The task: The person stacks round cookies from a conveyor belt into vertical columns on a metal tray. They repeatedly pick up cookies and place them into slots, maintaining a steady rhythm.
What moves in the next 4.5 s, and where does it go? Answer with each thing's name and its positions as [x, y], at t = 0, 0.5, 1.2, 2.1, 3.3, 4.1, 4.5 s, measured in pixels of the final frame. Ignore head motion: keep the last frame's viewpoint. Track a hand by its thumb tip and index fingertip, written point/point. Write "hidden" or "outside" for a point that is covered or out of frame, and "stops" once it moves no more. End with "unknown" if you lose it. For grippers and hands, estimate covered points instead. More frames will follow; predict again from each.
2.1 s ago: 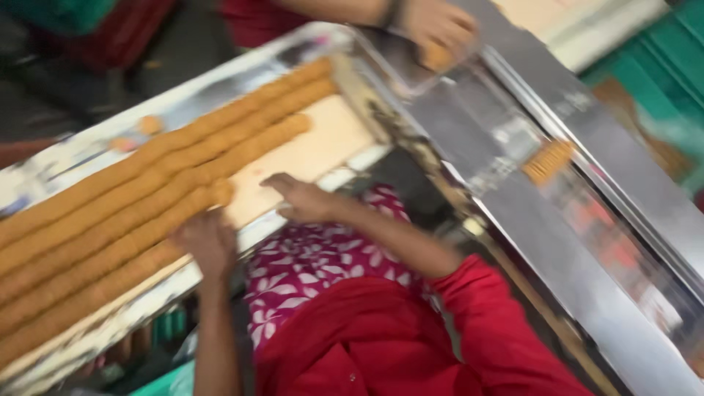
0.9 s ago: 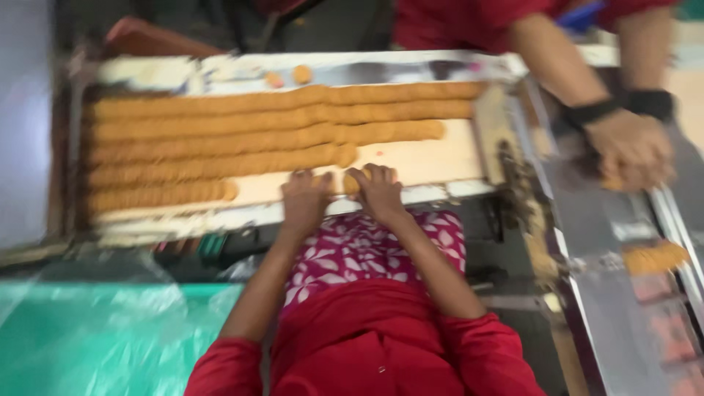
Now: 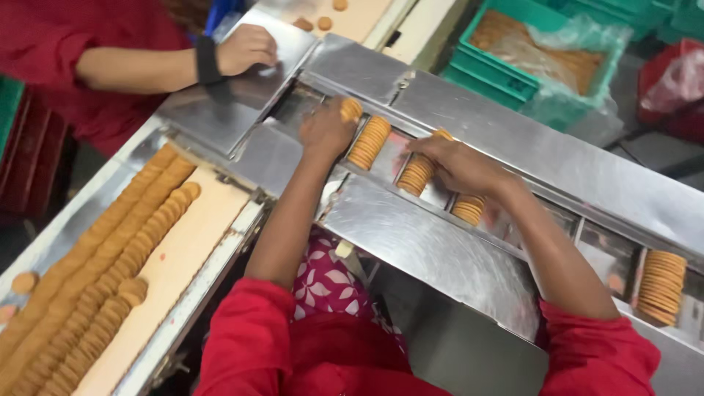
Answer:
stack of round cookies: [419, 168] [434, 214] hidden hidden hidden hidden hidden
stack of round cookies: [345, 113] [335, 152] hidden hidden hidden hidden hidden
stack of round cookies: [112, 314] [112, 314] [112, 314] [121, 294] [307, 160] [307, 160] hidden
stack of round cookies: [77, 361] [77, 361] [77, 361] [92, 334] [106, 323] [113, 331] [114, 334]
stack of round cookies: hidden hidden hidden [174, 190] [174, 190] [123, 229] [109, 230]
left hand: [360, 120]/[341, 95] [313, 255]/[300, 220] [76, 377]/[37, 369] [136, 321]/[100, 309] [138, 318]/[109, 305] [146, 324]/[125, 310] [148, 325]/[125, 313]
right hand: [434, 170]/[406, 150] [383, 133]/[361, 125] [147, 276]/[124, 263] [147, 310]/[116, 294] [185, 235]/[153, 212] [150, 247]/[125, 226] [155, 233]/[135, 218]

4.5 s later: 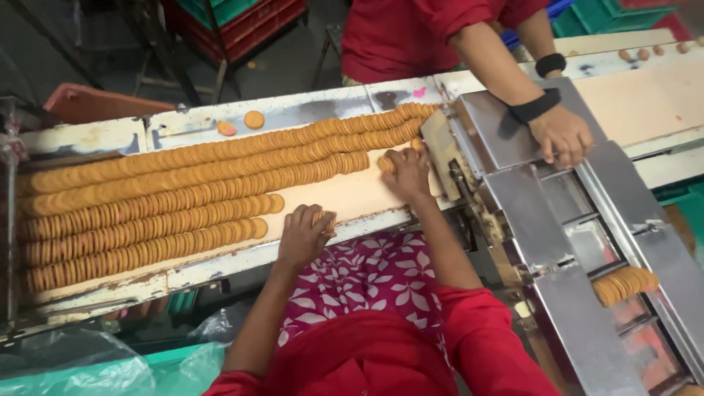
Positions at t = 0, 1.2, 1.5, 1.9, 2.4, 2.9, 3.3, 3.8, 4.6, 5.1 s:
stack of round cookies: [317, 222] [333, 224] [332, 223] [332, 225] [337, 223] [347, 219] [362, 213] [329, 262] [584, 203] [659, 289]
stack of round cookies: [399, 157] [636, 295] [636, 295] [636, 295] hidden hidden hidden hidden hidden hidden
stack of round cookies: [348, 163] [348, 163] [376, 161] [370, 169] [660, 213] [660, 310] outside stops
left hand: [334, 236]/[333, 214] [341, 240]/[349, 220] [344, 243]/[351, 222] [343, 243]/[350, 222] [338, 244]/[348, 223] [344, 234]/[352, 215] [361, 227]/[366, 207] [327, 276]/[332, 251] [568, 220]/[586, 189] [596, 325]/[624, 288]
right hand: [386, 174]/[386, 152] [404, 186]/[409, 151] [361, 186]/[369, 156] [358, 187]/[359, 162] [623, 232]/[653, 199] [640, 336]/[634, 303] outside [366, 218]/[359, 203] [584, 219]/[586, 211] [697, 281]/[700, 282]

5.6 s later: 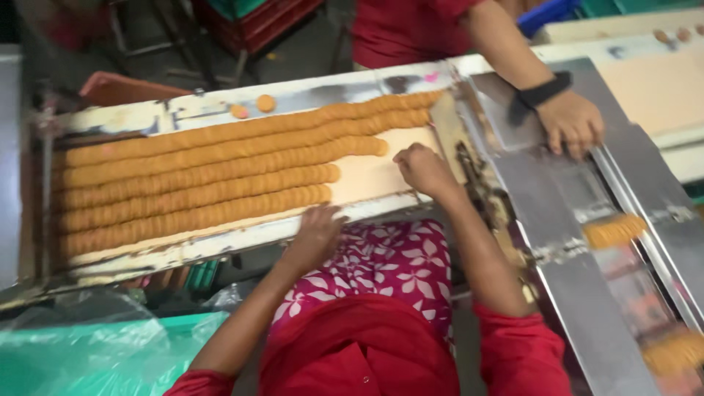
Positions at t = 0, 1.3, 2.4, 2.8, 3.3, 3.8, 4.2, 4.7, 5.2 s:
stack of round cookies: [306, 196] [307, 192] [631, 248] [643, 283] [643, 283] hidden hidden hidden hidden
stack of round cookies: [259, 206] [265, 206] [618, 197] [634, 228] [634, 228] hidden hidden hidden hidden
stack of round cookies: hidden hidden hidden [293, 170] [293, 170] [283, 175] [301, 179] [302, 185] [427, 124]
stack of round cookies: hidden hidden hidden [242, 181] [242, 181] [232, 188] [261, 188] [259, 196] [321, 166]
left hand: [342, 240]/[346, 217] [292, 216]/[280, 192] [617, 210]/[618, 184] [578, 258]/[590, 215] [372, 258]/[379, 238] [223, 201]/[216, 180] [274, 199]/[259, 173] [278, 207]/[270, 178] [334, 182]/[327, 152]
right hand: [404, 164]/[399, 162] [297, 213]/[292, 189] [642, 258]/[634, 221] [677, 259]/[670, 244] [416, 184]/[407, 176] [304, 180]/[303, 156] [300, 199]/[294, 167] [284, 205]/[282, 178] [422, 147]/[428, 111]

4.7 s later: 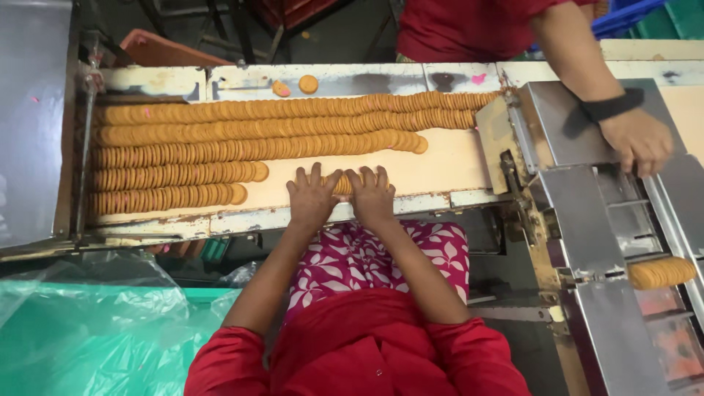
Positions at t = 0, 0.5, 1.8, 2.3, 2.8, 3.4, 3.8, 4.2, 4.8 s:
stack of round cookies: [365, 181] [521, 146] [665, 339] stops
stack of round cookies: [321, 185] [395, 168] [649, 280] stops
stack of round cookies: [398, 141] [398, 141] [398, 141] [398, 141] [363, 147] [372, 164] [374, 166] [377, 169] outside
stack of round cookies: [341, 144] [341, 144] [341, 144] [341, 144] [320, 142] [330, 162] [331, 171] [337, 170] [345, 187]
left hand: [338, 199]/[338, 169] [409, 187]/[408, 155] [430, 277]/[450, 249] [325, 178]/[324, 153] [320, 162]/[312, 135] [337, 183]/[326, 148] [351, 197]/[342, 161] [345, 184]/[342, 159] [344, 192]/[337, 175]
right hand: [344, 198]/[348, 170] [514, 170]/[531, 134] [659, 214]/[667, 193] [411, 158]/[431, 125] [357, 167]/[368, 135] [352, 182]/[355, 153] [354, 185]/[353, 157] [357, 187]/[360, 160] outside

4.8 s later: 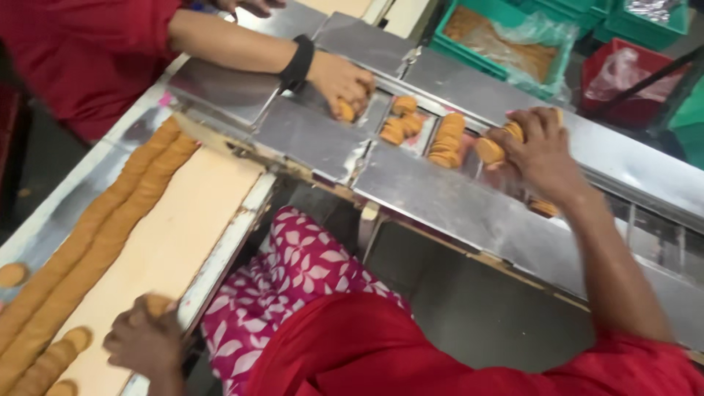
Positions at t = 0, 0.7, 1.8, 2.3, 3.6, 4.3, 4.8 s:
stack of round cookies: [500, 144] [507, 168] [507, 168] [507, 168] [507, 168] [507, 168] hidden
stack of round cookies: [155, 308] [151, 308] [154, 308] [293, 179] [687, 201] hidden hidden
left hand: [170, 305]/[144, 304] [164, 307]/[135, 309] [171, 308]/[142, 307] [296, 199]/[278, 171] [649, 161]/[702, 163] [321, 271]/[327, 249] [167, 354]/[146, 345]
right hand: [493, 167]/[477, 133] [531, 136]/[510, 107] [463, 207]/[454, 193] [554, 241]/[558, 232] [666, 277]/[658, 269] [328, 238]/[308, 235] [190, 281]/[179, 273]

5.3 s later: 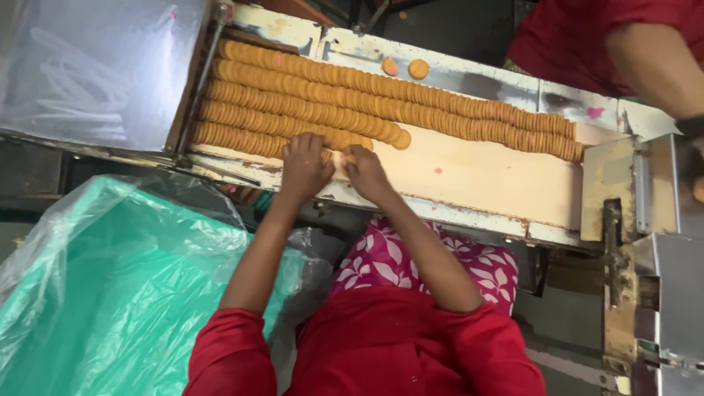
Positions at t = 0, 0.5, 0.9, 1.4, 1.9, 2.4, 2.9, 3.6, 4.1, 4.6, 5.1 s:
stack of round cookies: [328, 157] [355, 170] [401, 170] [408, 169] [480, 180] outside outside outside hidden hidden hidden
stack of round cookies: [275, 147] [310, 163] [362, 166] [364, 163] [370, 174] [563, 254] outside outside hidden hidden hidden
stack of round cookies: hidden hidden hidden hidden hidden [368, 157] [368, 157] [368, 157] [368, 157] [377, 162] [383, 175]
left hand: [331, 163]/[325, 142] [295, 170]/[309, 150] [363, 179]/[368, 150] [378, 186]/[379, 156] [369, 188]/[368, 161] [514, 244]/[525, 212] outside [528, 334]/[559, 315] [365, 215]/[372, 202] [332, 157]/[338, 141] [379, 198]/[374, 158]
right hand: [347, 166]/[350, 153] [374, 184]/[368, 158] [398, 187]/[403, 155] [380, 187]/[386, 159] [455, 192]/[463, 157] outside outside outside [423, 183]/[428, 176] [396, 184]/[422, 152] [392, 189]/[404, 164]

